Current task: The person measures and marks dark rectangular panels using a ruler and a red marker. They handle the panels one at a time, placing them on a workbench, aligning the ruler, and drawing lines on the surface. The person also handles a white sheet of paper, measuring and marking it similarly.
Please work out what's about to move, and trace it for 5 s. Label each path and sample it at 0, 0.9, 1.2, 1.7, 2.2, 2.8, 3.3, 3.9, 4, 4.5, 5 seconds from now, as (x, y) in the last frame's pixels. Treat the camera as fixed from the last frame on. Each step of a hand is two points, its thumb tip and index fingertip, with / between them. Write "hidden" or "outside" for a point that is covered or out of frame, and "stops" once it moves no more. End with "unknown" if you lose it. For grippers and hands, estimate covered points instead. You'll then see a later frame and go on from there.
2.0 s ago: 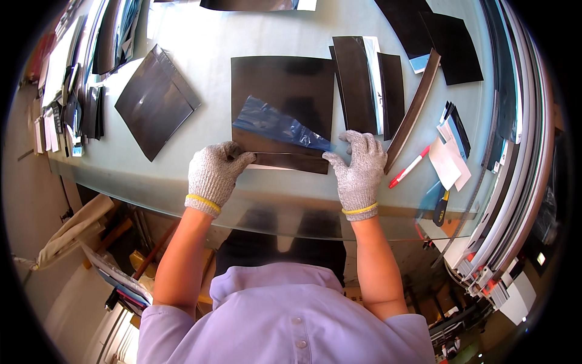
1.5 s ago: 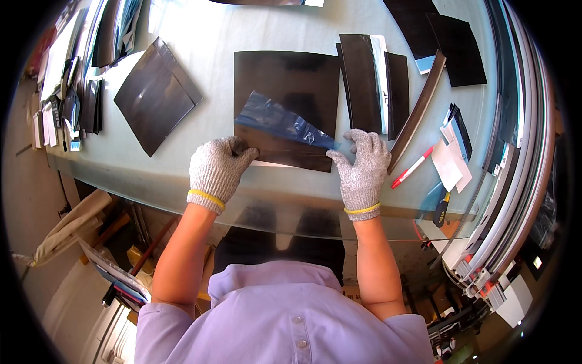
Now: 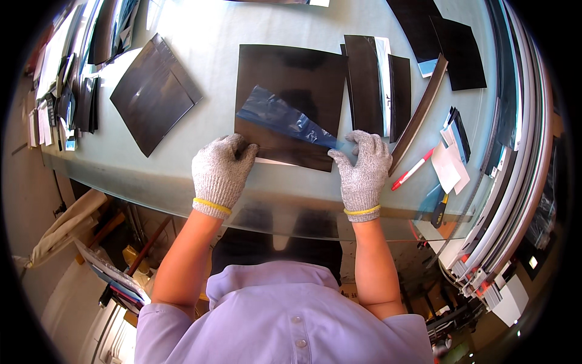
large dark panel with blue film: (291, 104) (291, 104) (291, 104) (291, 104) (274, 104) (269, 99) (265, 81) (267, 82) (262, 83) (257, 77) (257, 77)
dark panel with numbered blue edge: (417, 27) (417, 27) (417, 27) (417, 27) (417, 27) (417, 27) (420, 20) (495, 21) (506, 31) (284, 138) (294, 137)
left hand: (254, 146)/(242, 148) (275, 184)/(268, 140) (269, 181)/(267, 140) (271, 175)/(267, 134) (246, 111)/(248, 82) (268, 139)/(264, 112) (275, 122)/(273, 82) (276, 120)/(273, 82) (274, 120)/(269, 82) (274, 168)/(270, 172) (278, 161)/(272, 163)
right hand: (330, 153)/(348, 137) (313, 176)/(320, 147) (272, 190)/(291, 145) (319, 147)/(343, 116) (309, 160)/(293, 144) (292, 178)/(276, 151) (421, 74)/(428, 49) (469, 34)/(468, 35) (479, 37)/(482, 36) (305, 199)/(332, 180) (331, 183)/(346, 167)

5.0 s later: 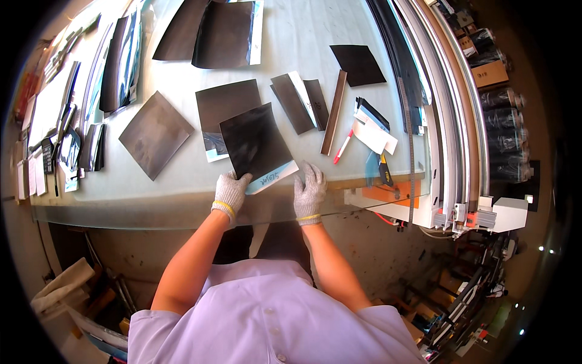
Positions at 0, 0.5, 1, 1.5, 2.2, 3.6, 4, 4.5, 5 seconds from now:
dark panel with numbered blue edge: (257, 147) (265, 150) (272, 145) (274, 143) (273, 137) stops
narrow dark strip: hidden hidden hidden hidden (370, 120) (345, 156) (349, 161) (350, 163) (347, 156)
blue protective film strip: hidden hidden hidden hidden (365, 125) (343, 173) (347, 177) (354, 178) (355, 172)
left hand: (250, 175)/(246, 181) (253, 174)/(247, 178) (252, 168)/(238, 153) (248, 160)/(244, 157) (258, 151)/(254, 133) (347, 158)/(343, 157) (342, 166)/(337, 168) (347, 167)/(344, 172) (350, 161)/(343, 159)
right hand: (292, 178)/(298, 162) (284, 162)/(284, 158) (291, 157)/(293, 155) (292, 153)/(293, 149) (377, 134)/(384, 126) (352, 165)/(349, 158) (358, 162)/(371, 155) (370, 159)/(378, 155) (352, 183)/(354, 178)

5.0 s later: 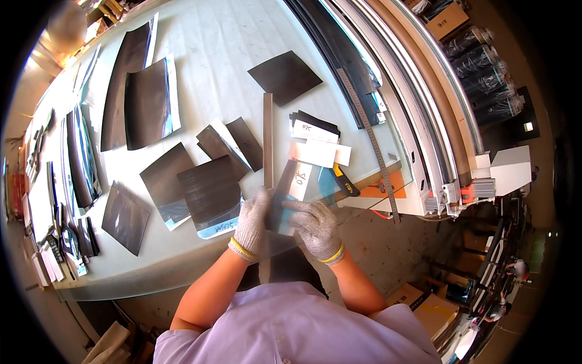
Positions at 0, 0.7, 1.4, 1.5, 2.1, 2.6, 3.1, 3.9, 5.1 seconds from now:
narrow dark strip: (281, 194) (262, 169) (290, 189) (291, 189) (285, 191) (211, 214) (218, 241) (238, 241) (235, 226)
blue protective film strip: (292, 209) (330, 119) hidden hidden hidden hidden hidden hidden hidden
white numbered backing paper: (299, 182) (275, 170) (305, 188) (305, 188) (289, 175) (309, 151) stops
left hand: (283, 199)/(281, 196) (258, 166)/(262, 167) (286, 183)/(276, 157) (290, 183)/(281, 155) (282, 187)/(277, 178) (192, 213)/(193, 208) (198, 243)/(197, 241) (228, 254)/(225, 251) (235, 228)/(231, 230)
right hand: (292, 221)/(291, 217) (332, 138)/(329, 129) (297, 166)/(299, 165) (296, 165)/(303, 170) (291, 167)/(295, 166) (332, 140)/(333, 122) (242, 233)/(238, 222) (258, 206)/(249, 195) (259, 206)/(247, 205)

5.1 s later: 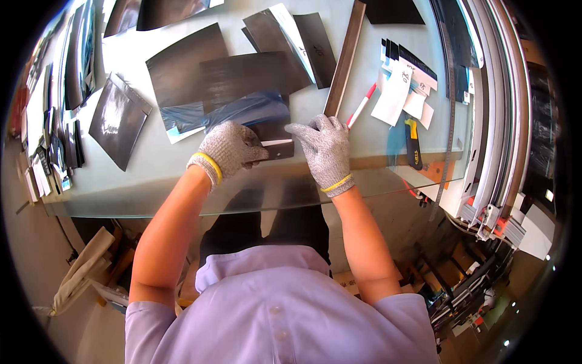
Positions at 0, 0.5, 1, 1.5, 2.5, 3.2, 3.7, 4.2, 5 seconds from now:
narrow dark strip: (264, 152) (263, 148) (264, 147) (265, 148) (254, 149) (254, 148) (247, 148) stops
left hand: (264, 156)/(256, 156) (260, 149)/(252, 154) (260, 149)/(253, 153) (260, 151)/(253, 153) (230, 146)/(218, 151) (231, 142)/(215, 149) (255, 186)/(242, 137) (244, 180)/(231, 137) (252, 173)/(235, 133)
right hand: (304, 136)/(290, 130) (301, 137)/(288, 130) (301, 139)/(288, 129) (300, 138)/(287, 130) (288, 143)/(290, 129) (291, 142)/(291, 128) (295, 140)/(296, 126) (243, 184)/(255, 136) (289, 127)/(290, 123)

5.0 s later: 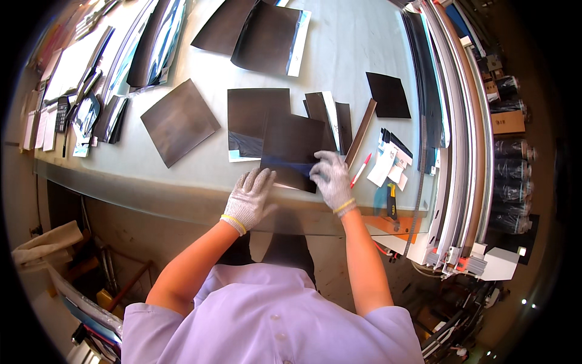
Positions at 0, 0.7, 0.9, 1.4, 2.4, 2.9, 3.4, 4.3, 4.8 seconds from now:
large dark panel with blue film: (255, 122) (255, 122) (255, 122) (251, 136) (276, 156) (258, 158) (258, 158) (262, 170) (262, 175)
dark panel with numbered blue edge: (291, 151) (293, 153) (289, 156) (264, 138) (278, 162) (257, 161) (257, 161) (260, 174) (260, 178)
red and white marker: (360, 172) (360, 172) (360, 172) (360, 172) (360, 172) (367, 167) (401, 247) (335, 220) (334, 217)
metal ruler: (422, 180) (422, 180) (422, 180) (422, 180) (422, 180) (422, 180) (413, 184) (297, 184) (306, 201)
left hand: (274, 206)/(272, 172) (271, 199)/(277, 173) (271, 199)/(275, 171) (247, 183)/(230, 154) (247, 168)/(247, 165) (241, 121)/(242, 106) (248, 194)/(252, 171) (243, 207)/(242, 180) (241, 210)/(243, 180)
right hand: (313, 176)/(315, 173) (299, 158)/(302, 137) (291, 148)/(294, 112) (271, 120)/(270, 97) (298, 181)/(298, 189) (357, 175)/(363, 158) (402, 240)/(402, 243) (323, 224)/(330, 207) (327, 220)/(331, 207)

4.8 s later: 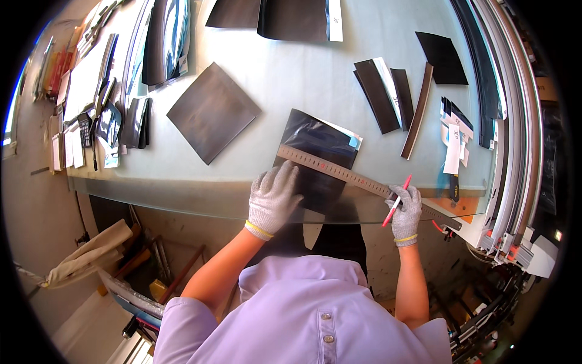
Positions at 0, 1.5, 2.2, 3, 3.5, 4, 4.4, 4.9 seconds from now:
large dark panel with blue film: (316, 161) (316, 161) (316, 161) (319, 165) (314, 160) (314, 151) stops
dark panel with numbered blue edge: (315, 165) (315, 165) (315, 165) (318, 168) (310, 160) (312, 150) stops
red and white marker: (397, 201) (397, 198) (402, 221) (408, 168) (420, 180) (402, 217) (398, 212) (388, 214)
metal ruler: (366, 184) (366, 183) (380, 146) (392, 107) (404, 109) (358, 170) (367, 186) (358, 186)
left hand: (296, 199)/(295, 167) (298, 199)/(297, 169) (298, 191)/(297, 165) (290, 187)/(297, 168) (300, 195)/(299, 173) (292, 197)/(290, 168) stops
right hand: (388, 203)/(393, 189) (389, 202)/(396, 188) (401, 215)/(403, 203) (411, 163)/(416, 153) (414, 173)/(419, 164) (391, 212)/(398, 199) (392, 208)/(397, 195) (384, 211)/(389, 198)

